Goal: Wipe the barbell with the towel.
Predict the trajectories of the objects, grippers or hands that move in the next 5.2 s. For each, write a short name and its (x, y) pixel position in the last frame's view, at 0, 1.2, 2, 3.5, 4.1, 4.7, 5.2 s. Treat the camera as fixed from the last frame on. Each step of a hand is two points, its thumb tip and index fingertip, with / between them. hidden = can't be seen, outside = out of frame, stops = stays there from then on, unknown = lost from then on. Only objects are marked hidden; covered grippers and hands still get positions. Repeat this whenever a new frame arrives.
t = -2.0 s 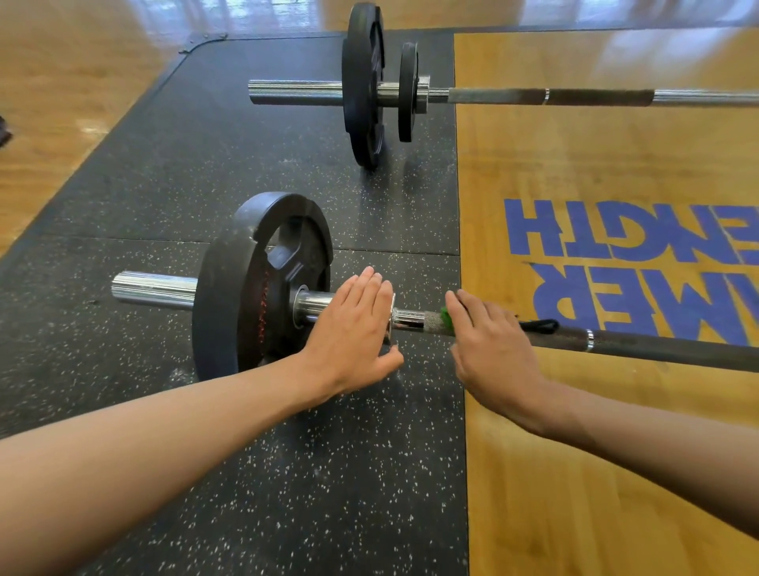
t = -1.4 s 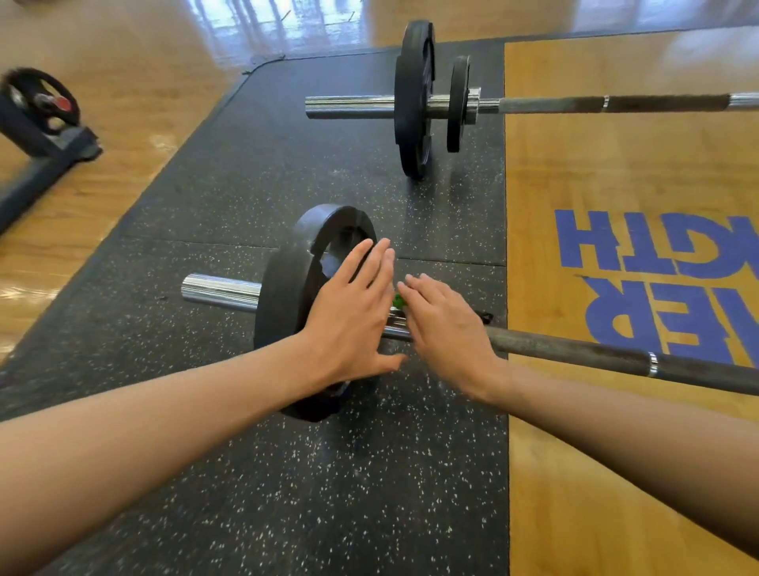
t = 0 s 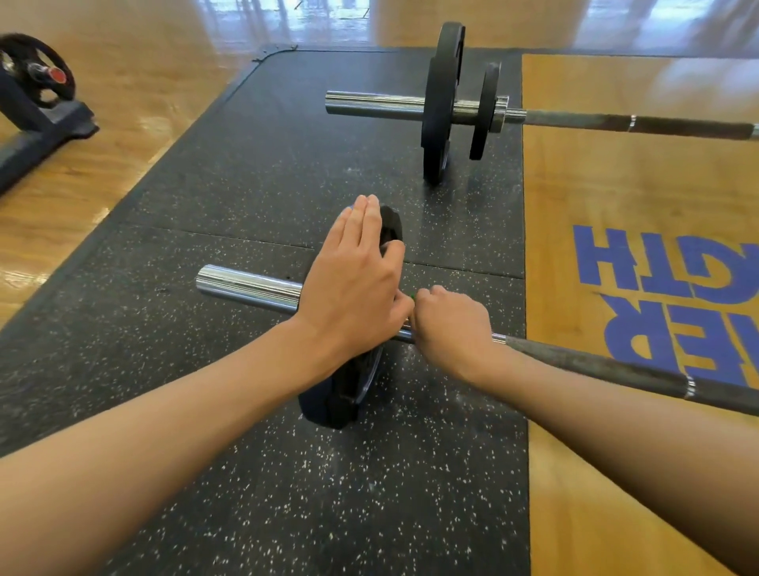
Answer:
green and black towel with loop: (445, 311) (461, 334) (476, 323) (440, 309) (458, 337) (529, 339) (438, 316)
left hand: (399, 284)/(377, 261) (374, 270)/(377, 208) (374, 283)/(374, 215) (382, 278)/(378, 214) (385, 269)/(381, 206) (388, 275)/(382, 214) (393, 283)/(384, 221)
right hand: (422, 312)/(427, 312) (469, 340)/(446, 308) (437, 308)/(441, 320) (435, 328)/(422, 293) (465, 364)/(434, 346) (538, 364)/(488, 324) (424, 365)/(393, 332)

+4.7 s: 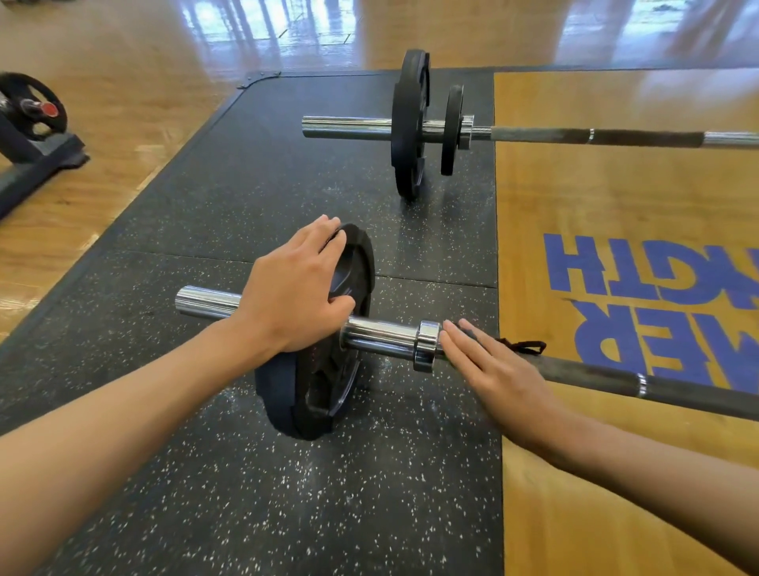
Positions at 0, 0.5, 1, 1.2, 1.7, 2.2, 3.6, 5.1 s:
green and black towel with loop: (489, 347) (403, 329) (400, 317) (385, 272) (264, 180) (274, 300) (245, 302) (257, 307)
left hand: (345, 292)/(341, 235) (349, 299)/(343, 241) (355, 306)/(357, 240) (340, 295)/(340, 222) (198, 284)/(226, 214) (222, 313)/(238, 265) (212, 308)/(241, 297) (216, 319)/(232, 280)
right hand: (498, 371)/(450, 334) (391, 377)/(360, 346) (394, 328)/(381, 278) (402, 288)/(402, 227) (280, 199)/(277, 136) (284, 323)/(295, 270) (238, 314)/(246, 291) (247, 293)/(253, 304)

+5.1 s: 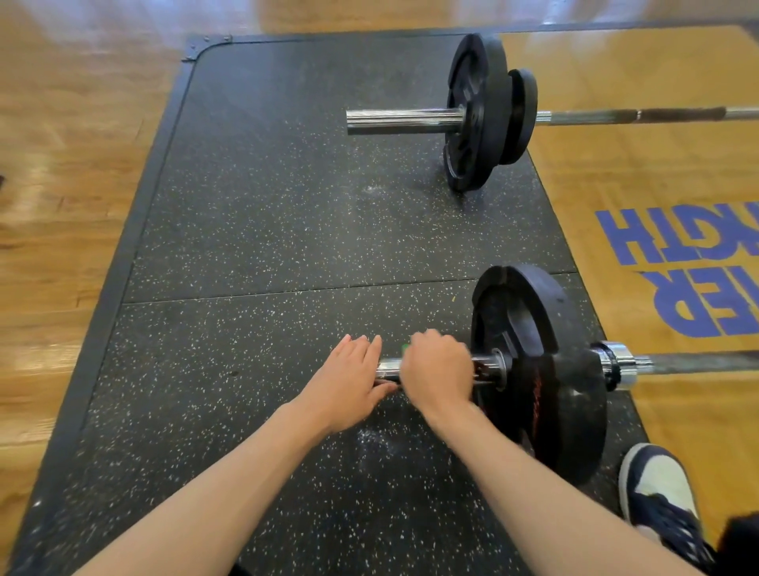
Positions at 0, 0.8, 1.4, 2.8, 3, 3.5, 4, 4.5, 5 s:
green and black towel with loop: (427, 353) (441, 353) (407, 357) (392, 355) (453, 348) (347, 357) (406, 354) (428, 355) (458, 350)
left hand: (393, 377)/(380, 328) (368, 391)/(346, 317) (352, 402)/(325, 321) (347, 399)/(332, 319) (353, 398)/(342, 320) (315, 371)/(300, 313) (346, 399)/(337, 312) (357, 390)/(341, 313) (366, 393)/(348, 309)
right hand: (415, 341)/(413, 348) (440, 369)/(434, 338) (420, 379)/(397, 345) (381, 377)/(385, 338) (440, 357)/(448, 337) (330, 371)/(332, 351) (379, 335)/(392, 359) (392, 320)/(411, 349) (438, 357)/(455, 338)

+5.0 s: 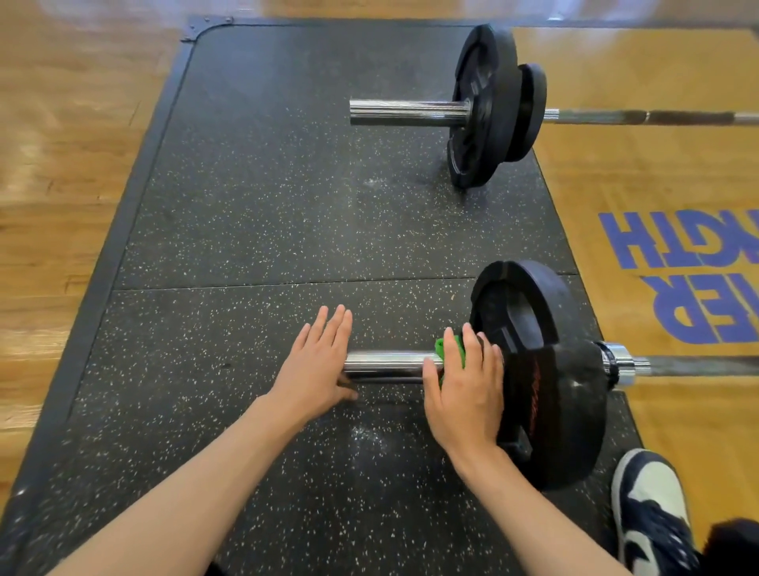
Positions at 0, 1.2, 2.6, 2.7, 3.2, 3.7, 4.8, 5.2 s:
green and black towel with loop: (457, 350) (343, 362) (438, 348) (422, 344) (436, 350) (370, 348) (372, 360) (420, 330)
left hand: (361, 391)/(346, 305) (304, 395)/(296, 306) (360, 382)/(349, 318) (357, 379)/(348, 319) (361, 388)/(331, 316) (338, 371)/(328, 320) (351, 421)/(323, 299) (378, 344)/(343, 279)
right hand: (436, 357)/(454, 338) (339, 386)/(330, 362) (419, 335)/(429, 355) (399, 333)/(411, 360) (416, 351)/(415, 360) (345, 349)/(350, 354) (389, 390)/(354, 354) (421, 357)/(412, 313)

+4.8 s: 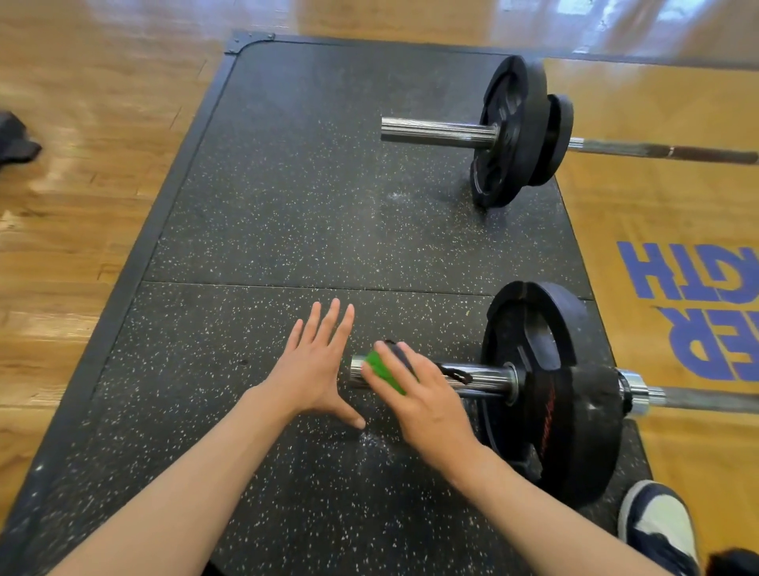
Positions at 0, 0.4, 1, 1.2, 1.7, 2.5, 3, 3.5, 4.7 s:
green and black towel with loop: (389, 367) (438, 341) outside outside hidden outside outside outside (468, 123)
left hand: (366, 425)/(347, 303) (399, 350)/(368, 286) outside unknown
right hand: (404, 398)/(373, 359) (437, 368)/(431, 324) (680, 40)/outside outside unknown

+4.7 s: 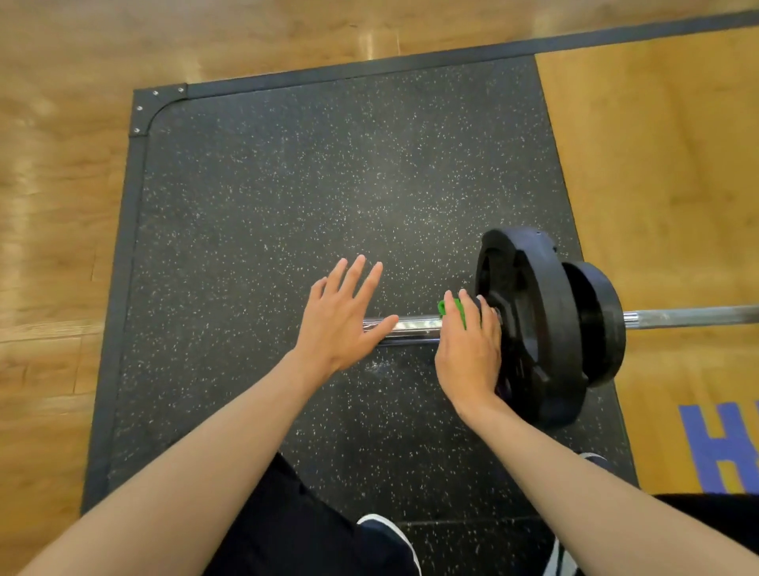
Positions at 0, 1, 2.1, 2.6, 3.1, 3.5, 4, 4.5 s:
green and black towel with loop: (458, 310) (455, 313) (433, 313) (421, 315) (419, 313) (411, 312) (438, 308) (440, 309)
left hand: (394, 312)/(374, 268) (381, 342)/(360, 292) (401, 348)/(368, 285) (400, 350)/(370, 283) stops
right hand: (451, 332)/(454, 296) (460, 326)/(458, 298) (435, 325)/(435, 300) (426, 338)/(421, 304) (428, 333)/(421, 300) (419, 326)/(412, 302) (443, 320)/(439, 303) (441, 307)/(441, 312)

